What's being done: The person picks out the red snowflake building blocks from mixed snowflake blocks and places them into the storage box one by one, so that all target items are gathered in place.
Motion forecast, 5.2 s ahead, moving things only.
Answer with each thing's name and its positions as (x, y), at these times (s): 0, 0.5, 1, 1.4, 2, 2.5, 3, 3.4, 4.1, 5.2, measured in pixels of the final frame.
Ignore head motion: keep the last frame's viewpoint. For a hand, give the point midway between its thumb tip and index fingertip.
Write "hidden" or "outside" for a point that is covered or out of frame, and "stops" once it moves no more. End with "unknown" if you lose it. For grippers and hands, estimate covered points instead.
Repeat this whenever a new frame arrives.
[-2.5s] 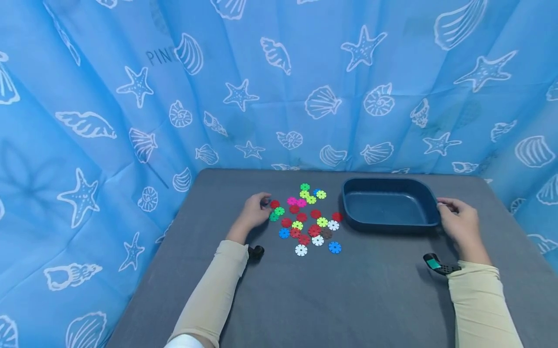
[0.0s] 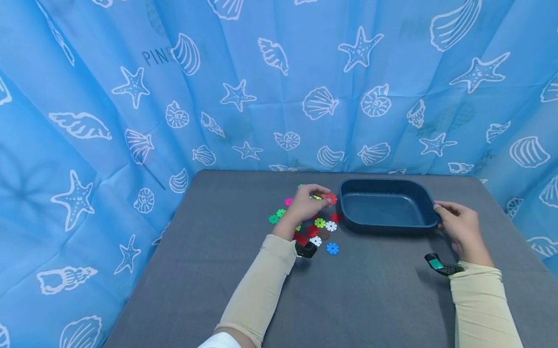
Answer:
red snowflake block: (331, 198) (378, 219) stops
red snowflake block: (292, 210) (292, 210) (292, 210) (292, 210) (292, 210) (292, 210) (292, 209) (292, 209) (292, 206) (344, 201)
left hand: (336, 197) (353, 199) (336, 197) (316, 197) (299, 200) (296, 205) (297, 208) (299, 210) (303, 208) (353, 201)

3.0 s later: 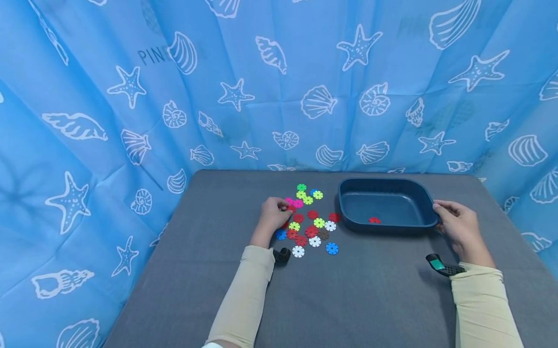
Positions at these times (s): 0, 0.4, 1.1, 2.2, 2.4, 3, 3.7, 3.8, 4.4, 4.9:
red snowflake block: (291, 209) (291, 209) (291, 206) (343, 201) (348, 205) (365, 218) stops
left hand: (296, 208) (298, 210) (302, 208) (353, 201) (354, 201) (330, 196) (319, 209) stops

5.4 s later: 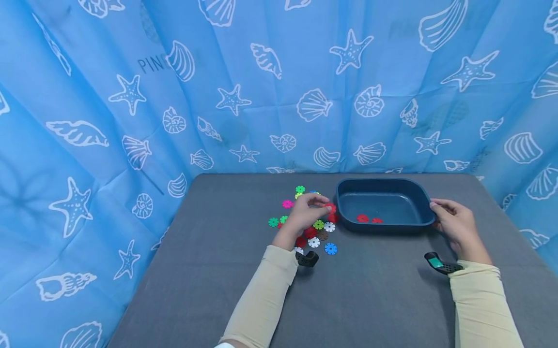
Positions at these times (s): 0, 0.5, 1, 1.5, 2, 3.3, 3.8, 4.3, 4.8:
red snowflake block: (330, 208) (342, 212) (360, 218) stops
red snowflake block: (332, 218) (332, 218) (332, 218) (332, 218) (333, 217) (330, 208) (341, 204) (355, 219) (355, 219)
left hand: (336, 206) (349, 204) (341, 206) (338, 212) (339, 216) (333, 207) (344, 202) (341, 203) (315, 200)

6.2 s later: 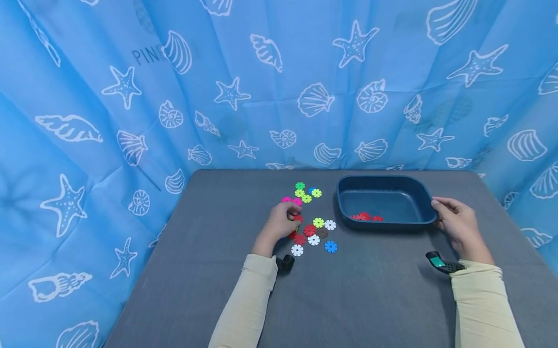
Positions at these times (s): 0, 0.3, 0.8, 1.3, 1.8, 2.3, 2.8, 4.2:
red snowflake block: (298, 218) (297, 219) (298, 212) (316, 208) (336, 204) (343, 209) (350, 213) (350, 213)
left hand: (307, 216) (307, 217) (308, 212) (324, 208) (342, 202) (348, 202) (342, 201) (318, 229)

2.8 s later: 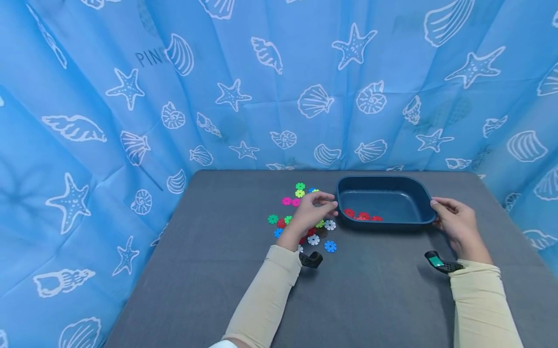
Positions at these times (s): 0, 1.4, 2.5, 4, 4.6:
red snowflake block: (311, 231) (311, 229) (320, 223) (350, 214) (350, 214)
left hand: (342, 201) (317, 228) (326, 219) (345, 201) (324, 209)

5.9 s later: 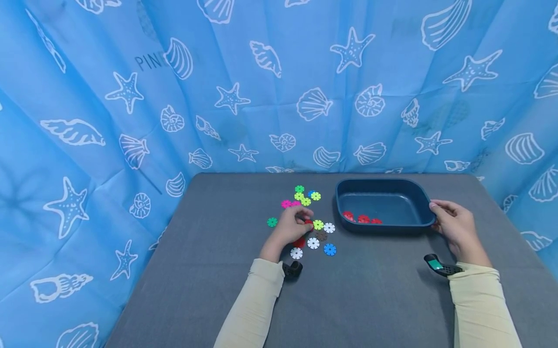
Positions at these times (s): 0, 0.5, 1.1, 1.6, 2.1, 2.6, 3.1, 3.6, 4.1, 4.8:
red snowflake block: (308, 221) (327, 210) (339, 204) (349, 217) stops
red snowflake block: (281, 226) (281, 226) (281, 226) (281, 226) (281, 226) (281, 226) (283, 226) (282, 225) (283, 222) (316, 209)
left hand: (318, 220) (337, 209) (353, 204) (342, 202) (300, 213) (289, 222) (290, 225) (290, 225) (290, 221) (323, 206)

